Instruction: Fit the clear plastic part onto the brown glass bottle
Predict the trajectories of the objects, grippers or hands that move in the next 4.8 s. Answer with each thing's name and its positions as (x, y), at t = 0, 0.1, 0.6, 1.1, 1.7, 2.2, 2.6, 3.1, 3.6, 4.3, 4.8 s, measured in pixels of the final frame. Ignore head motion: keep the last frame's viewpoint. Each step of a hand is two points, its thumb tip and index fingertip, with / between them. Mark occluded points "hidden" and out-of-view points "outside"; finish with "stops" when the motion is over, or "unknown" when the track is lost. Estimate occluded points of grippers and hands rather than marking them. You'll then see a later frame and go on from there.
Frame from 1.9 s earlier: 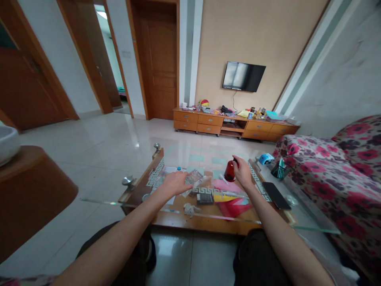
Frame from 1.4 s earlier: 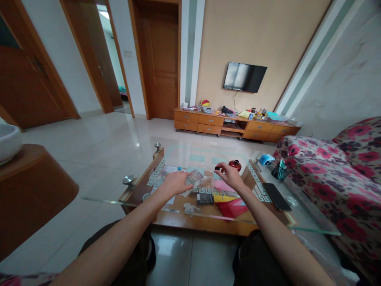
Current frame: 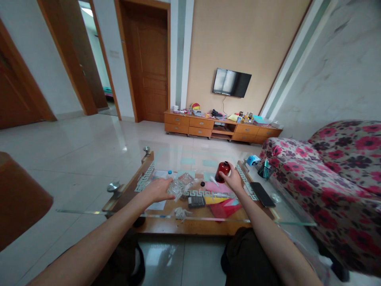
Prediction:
brown glass bottle: (223, 172) (222, 172) (206, 176) (199, 179) (208, 176) (207, 180) (201, 186) (195, 186) (195, 184) (192, 183) (191, 182)
clear square plastic container: (180, 186) (181, 186) (183, 186) (182, 185) (182, 189) (185, 192) (181, 182) (179, 179) (182, 179) (179, 175) (178, 175)
left hand: (174, 197)/(173, 182) (175, 197)/(173, 183) (183, 196)/(179, 181) (179, 194)/(179, 176) (176, 194)/(182, 182) (184, 205)/(185, 187) (180, 193)/(178, 179) (182, 187)/(177, 173) (181, 187)/(179, 174) (177, 182)/(182, 168) (173, 180)/(180, 167)
right hand: (221, 172)/(228, 162) (222, 173)/(227, 163) (208, 176)/(211, 167) (197, 180)/(203, 169) (207, 178)/(213, 166) (205, 186)/(210, 169) (200, 195)/(200, 176) (193, 197)/(194, 176) (193, 196)/(194, 175) (189, 194)/(194, 175) (187, 193)/(192, 174)

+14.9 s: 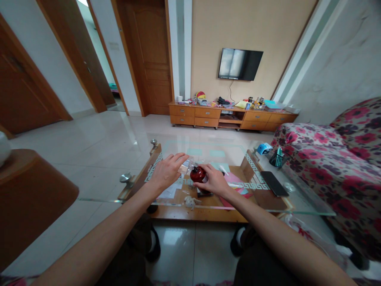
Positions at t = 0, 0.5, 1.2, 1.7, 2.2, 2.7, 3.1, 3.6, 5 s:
clear square plastic container: (186, 165) (187, 164) (187, 164) (187, 164) (187, 164) (187, 164) (188, 164) (191, 164) (194, 163)
left hand: (178, 170)/(190, 156) (177, 169)/(190, 156) (177, 169)/(190, 157) (177, 168)/(191, 157) (178, 168)/(191, 157) (178, 167)/(192, 157) (180, 166)/(194, 158) (183, 165)/(196, 157) (189, 163)/(201, 157)

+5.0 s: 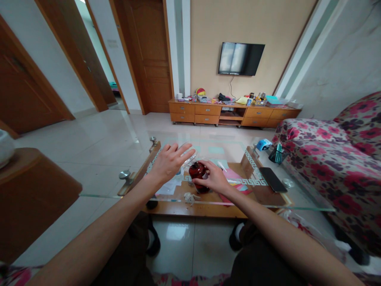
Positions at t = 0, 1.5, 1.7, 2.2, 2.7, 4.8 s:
brown glass bottle: (198, 173) (202, 174) (202, 173) (207, 173) (209, 172) (207, 165)
clear square plastic container: (188, 158) (195, 151) (198, 148) (199, 155) (182, 161) (192, 161)
left hand: (183, 158)/(195, 153) (193, 157)/(204, 153) (195, 155)/(207, 152) (197, 157)/(211, 149) (184, 165)/(175, 154) (190, 162)/(189, 152)
right hand: (194, 181)/(198, 161) (198, 181)/(202, 161) (200, 179)/(204, 160) (207, 181)/(212, 160) (208, 174)/(211, 158) unknown

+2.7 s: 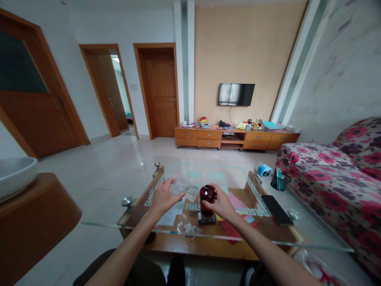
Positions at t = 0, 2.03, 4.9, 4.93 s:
brown glass bottle: (208, 199) (207, 191) stops
clear square plastic container: (182, 188) (191, 188) (189, 193) (188, 194)
left hand: (183, 193)/(176, 182) (189, 188)/(189, 179) (188, 204)/(186, 190) (189, 205)/(186, 190)

